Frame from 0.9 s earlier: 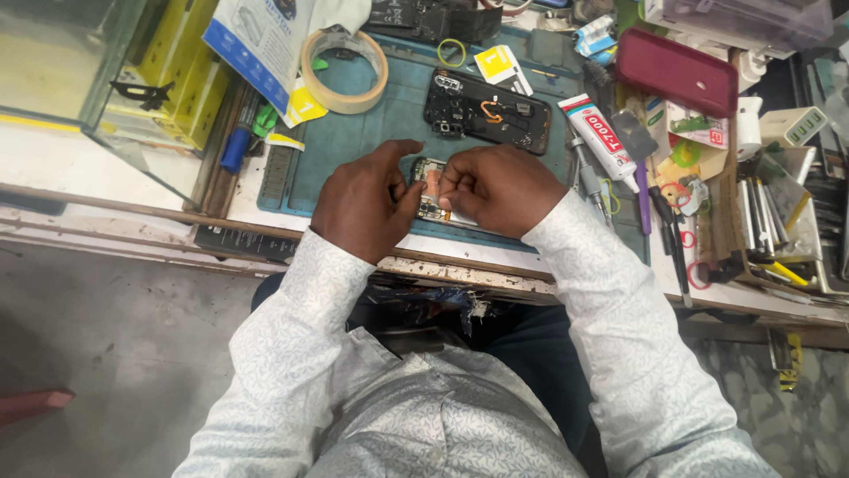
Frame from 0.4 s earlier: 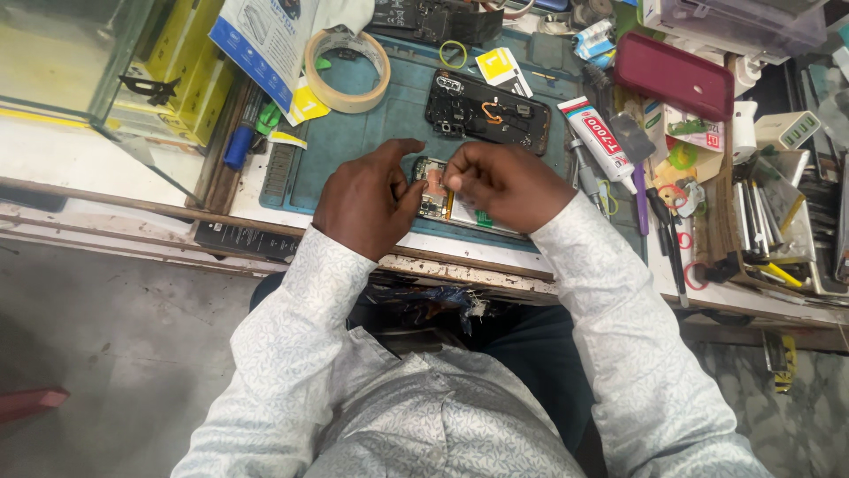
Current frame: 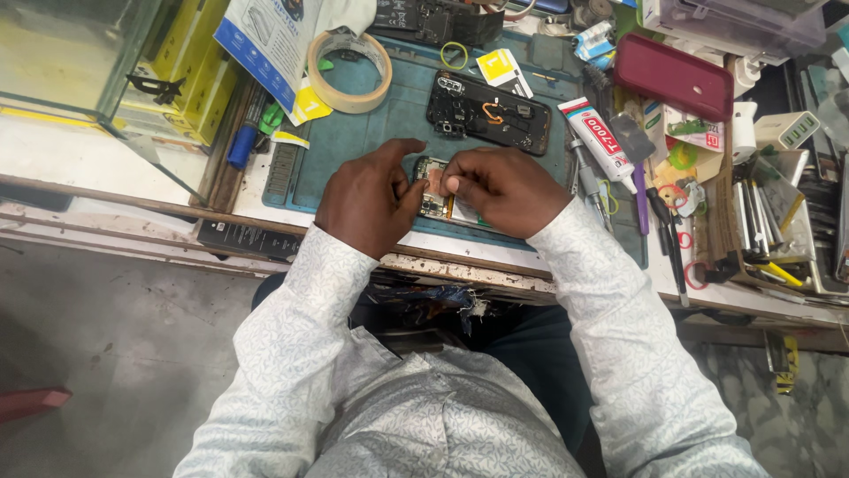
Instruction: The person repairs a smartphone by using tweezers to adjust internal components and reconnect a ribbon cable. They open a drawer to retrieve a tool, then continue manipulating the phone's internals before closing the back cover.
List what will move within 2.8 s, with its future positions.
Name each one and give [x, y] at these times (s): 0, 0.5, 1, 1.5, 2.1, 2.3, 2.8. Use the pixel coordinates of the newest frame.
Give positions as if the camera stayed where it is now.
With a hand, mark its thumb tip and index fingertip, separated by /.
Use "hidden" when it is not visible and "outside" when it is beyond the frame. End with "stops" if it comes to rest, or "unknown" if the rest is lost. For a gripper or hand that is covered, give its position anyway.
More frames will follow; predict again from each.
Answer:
right hand: [449, 185]/[448, 185] [443, 201]/[458, 197] [456, 181]/[460, 175] [467, 177]/[467, 176] [472, 158]/[471, 172] [463, 166]/[469, 175] [461, 169]/[467, 176]

